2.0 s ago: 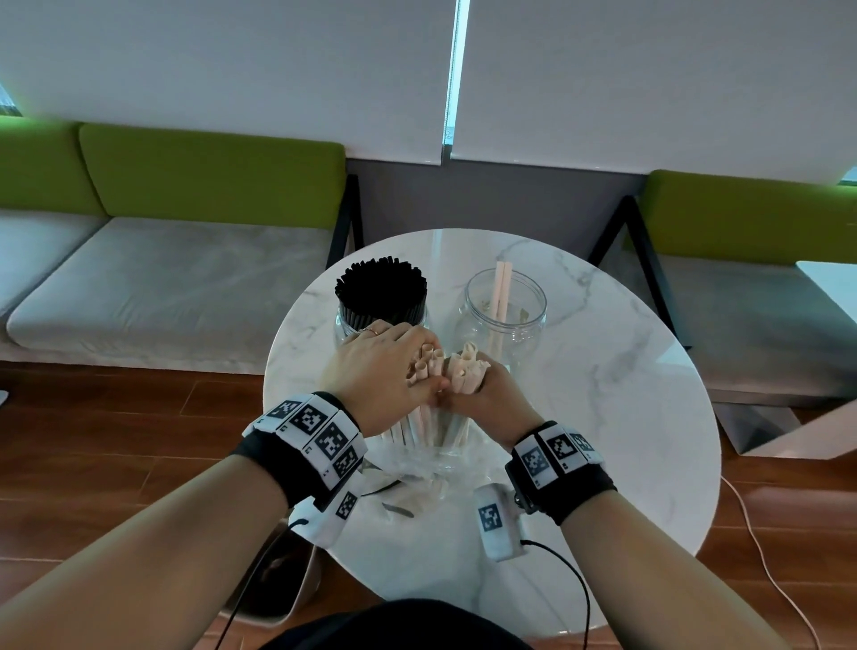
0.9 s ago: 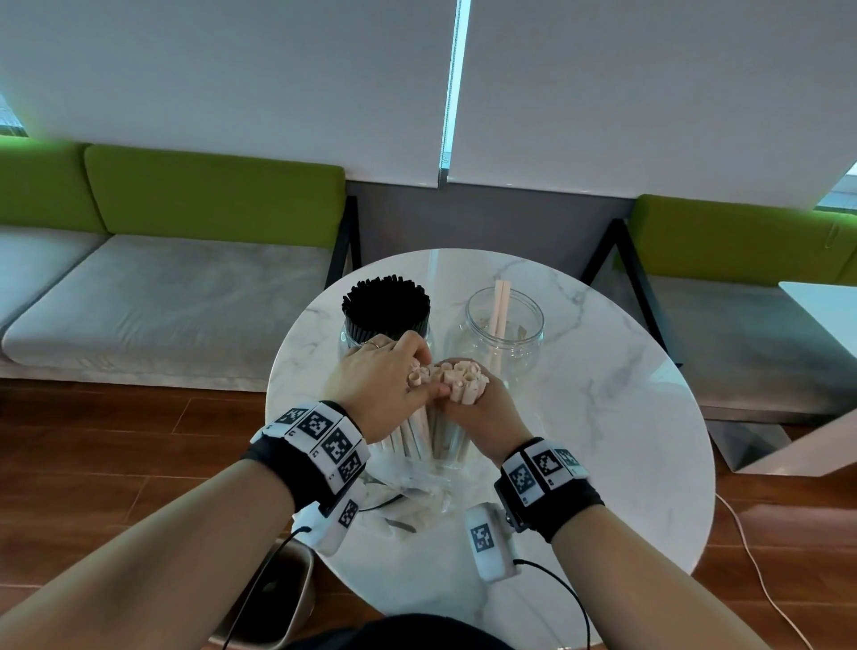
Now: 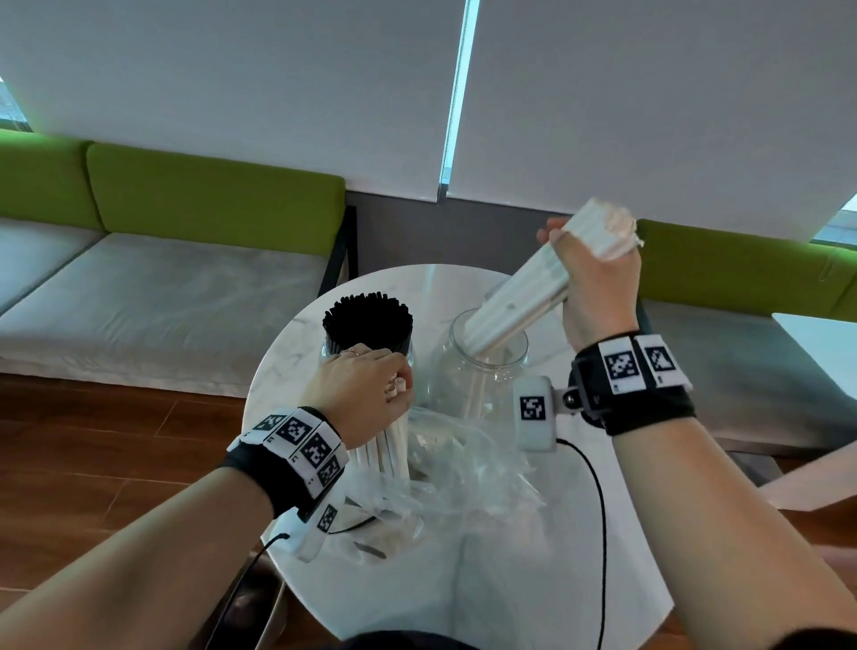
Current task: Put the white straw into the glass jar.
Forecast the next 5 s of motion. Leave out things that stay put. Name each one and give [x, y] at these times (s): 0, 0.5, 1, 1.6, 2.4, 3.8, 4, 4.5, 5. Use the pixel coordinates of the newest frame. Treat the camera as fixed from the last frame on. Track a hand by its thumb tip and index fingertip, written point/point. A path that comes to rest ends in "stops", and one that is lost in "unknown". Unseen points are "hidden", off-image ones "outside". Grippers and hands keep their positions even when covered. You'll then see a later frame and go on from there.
large bundle of white wrapped straws: [383, 436] [389, 432] [391, 436] [390, 437] [391, 437] [441, 441] [440, 442] [437, 445] [431, 443]
handful of white wrapped straws: [546, 279] [491, 344] [469, 358] [474, 348] [503, 339] stops
handful of white wrapped straws: hidden hidden hidden hidden hidden hidden [467, 422] [473, 420] [509, 404]
left hand: [415, 389]/[407, 385] [417, 384]/[408, 377] [417, 389]/[408, 379] [415, 389]/[406, 380] [419, 392]/[404, 383] [486, 428]/[462, 369] [468, 419]/[456, 372] [457, 407]/[452, 390] [452, 402]/[447, 391]
right hand: [552, 238]/[560, 225] [478, 312]/[500, 292] [453, 316]/[456, 298] [486, 295]/[485, 290] [445, 412]/[435, 406] [432, 449]/[432, 403] [440, 437]/[441, 412] [449, 421]/[451, 389] [505, 365]/[503, 360]

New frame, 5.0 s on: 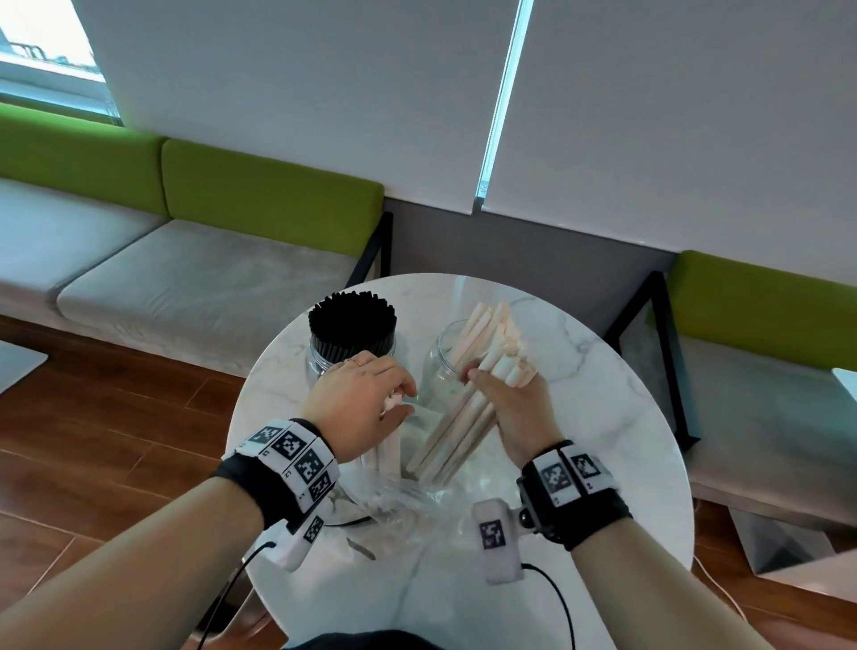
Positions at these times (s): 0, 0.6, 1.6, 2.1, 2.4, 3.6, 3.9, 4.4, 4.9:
handful of white wrapped straws: [469, 418] [465, 350] [476, 350] [473, 351] hidden hidden hidden hidden hidden
right hand: [470, 377]/[467, 372] [462, 302]/[479, 287] [494, 313]/[492, 305] [506, 360]/[515, 343] [477, 342]/[477, 332] [482, 306]/[480, 295] [490, 319]/[509, 290] [437, 327]/[450, 304] [447, 325]/[447, 283]

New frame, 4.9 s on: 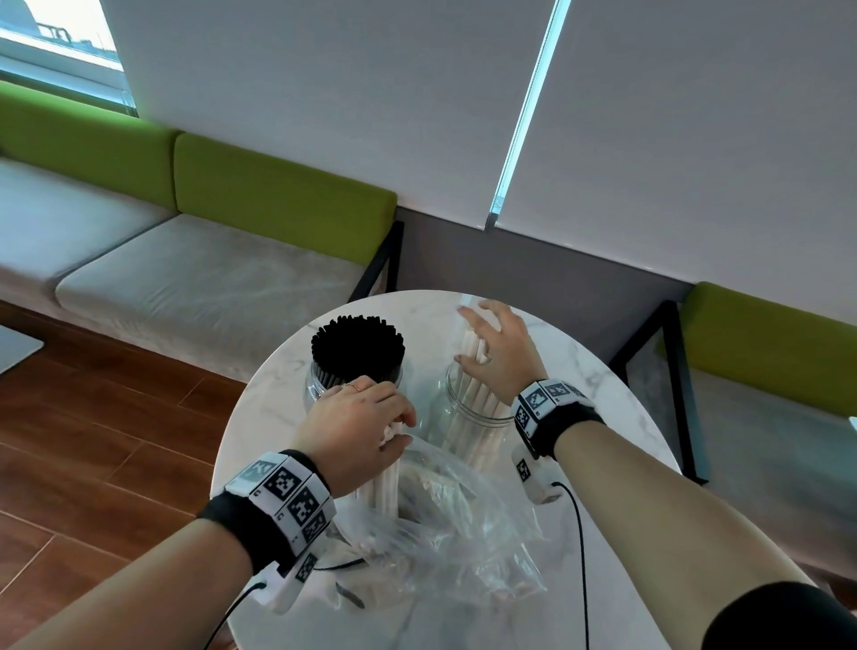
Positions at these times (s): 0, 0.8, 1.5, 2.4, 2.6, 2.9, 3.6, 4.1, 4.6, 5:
left hand: [409, 438]/[409, 427] [408, 439]/[408, 427] [406, 437]/[405, 426] [401, 439]/[399, 425] [399, 439]/[398, 425] [398, 436]/[397, 425] [401, 436]/[395, 428] [391, 438]/[387, 428] stops
right hand: [458, 358]/[461, 313] [483, 338]/[485, 328] [493, 368]/[489, 349] [439, 370]/[459, 316] [462, 340]/[464, 327] [484, 329]/[484, 328] [453, 380]/[454, 351] [488, 348]/[480, 350] [482, 365]/[485, 350] [466, 426]/[468, 403]

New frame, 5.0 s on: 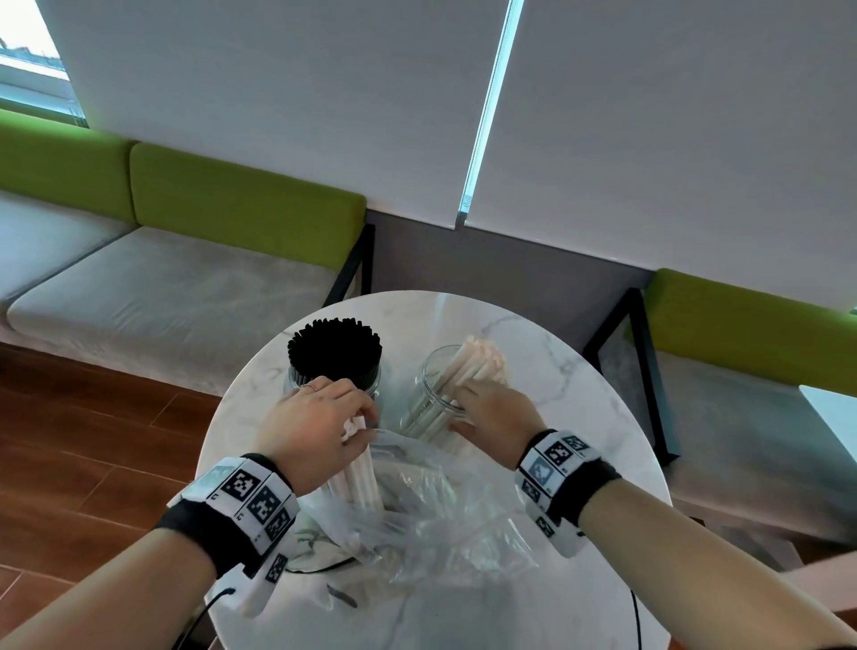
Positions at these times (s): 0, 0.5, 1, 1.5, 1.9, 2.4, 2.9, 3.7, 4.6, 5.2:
handful of white wrapped straws: hidden hidden [389, 458] [401, 461] [437, 432] [506, 312] [460, 349] [446, 376] [451, 376] hidden
left hand: [376, 431]/[373, 422] [378, 432]/[375, 413] [388, 462]/[382, 401] [369, 450]/[368, 433] [366, 447]/[364, 430] [360, 443]/[360, 436] [362, 438]/[361, 435] [361, 432]/[361, 424] stops
right hand: [446, 419]/[446, 397] [472, 400]/[474, 382] [360, 474]/[362, 429] [371, 460]/[384, 450] [431, 395]/[423, 400] [513, 274]/[526, 268] [451, 301]/[475, 291] [449, 330]/[455, 347] [451, 362]/[470, 306] [454, 336]/[462, 322]

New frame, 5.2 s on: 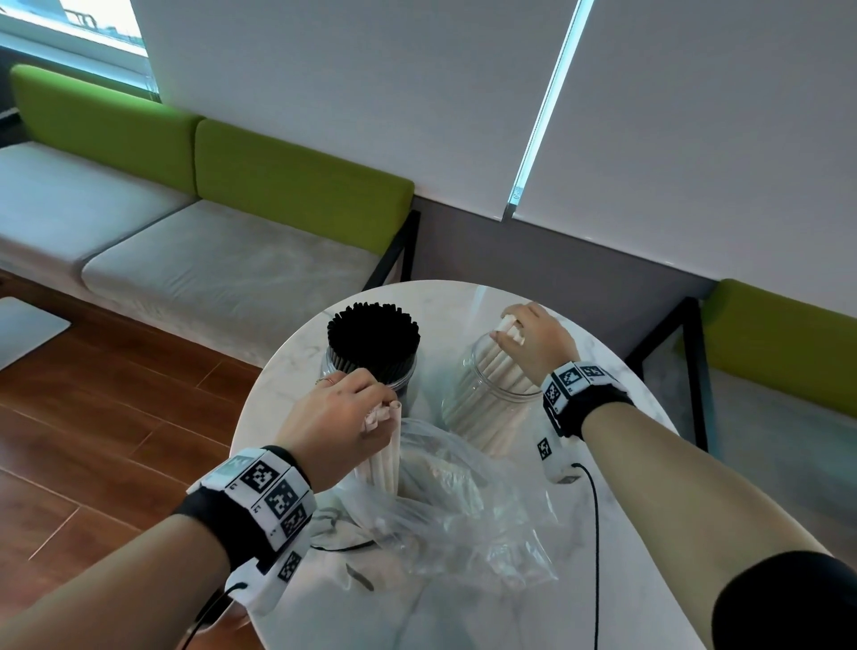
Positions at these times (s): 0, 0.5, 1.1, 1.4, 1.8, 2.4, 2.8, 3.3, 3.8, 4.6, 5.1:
handful of white wrapped straws: hidden hidden hidden hidden hidden hidden hidden [403, 444] [408, 450] [593, 336] [522, 355]
left hand: [392, 417]/[393, 414] [392, 419]/[390, 413] [390, 421]/[385, 410] [387, 420]/[385, 411] [388, 416]/[384, 411] [392, 418]/[387, 411] [396, 418]/[391, 405] [382, 448]/[386, 389] [386, 441]/[392, 393] [394, 424]/[386, 399] [396, 424]/[390, 401]
right hand: [495, 332]/[504, 317] [484, 390]/[483, 365] [510, 397]/[520, 379] [480, 370]/[516, 318] [500, 323]/[515, 311] [500, 322]/[518, 319] [428, 405]/[445, 360] [372, 455]/[392, 416] [383, 458]/[392, 414] [613, 295]/[620, 291] [517, 324]/[517, 312]

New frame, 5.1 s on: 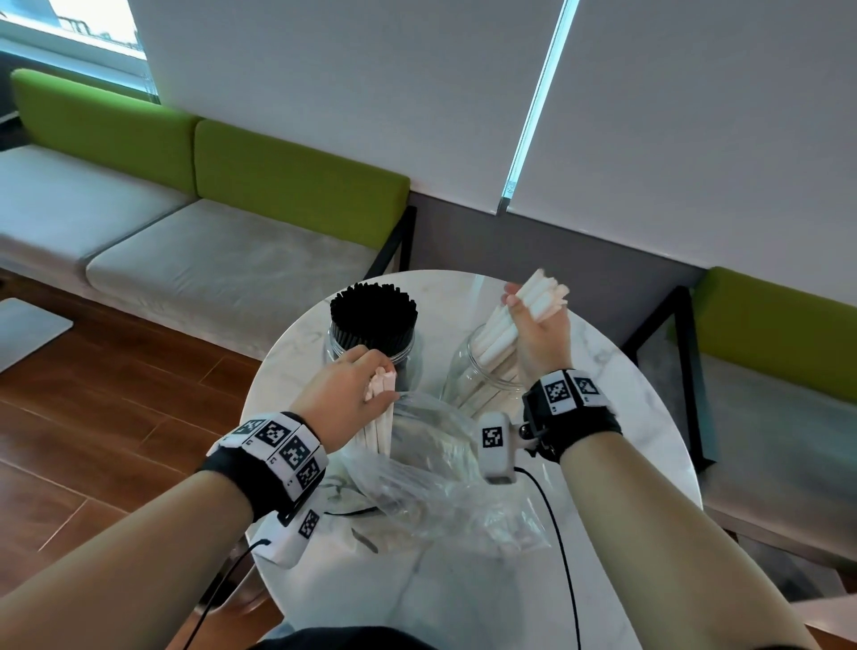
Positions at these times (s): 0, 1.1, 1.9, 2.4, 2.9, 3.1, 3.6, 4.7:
handful of white wrapped straws: [513, 324] [500, 344] [493, 346] hidden hidden hidden hidden hidden
right hand: [507, 296]/[507, 285] [497, 353]/[544, 331] [486, 379]/[508, 332] [470, 349]/[482, 297] [467, 326]/[483, 301] [475, 322]/[488, 310] [475, 320]/[494, 276] [508, 328]/[520, 351]

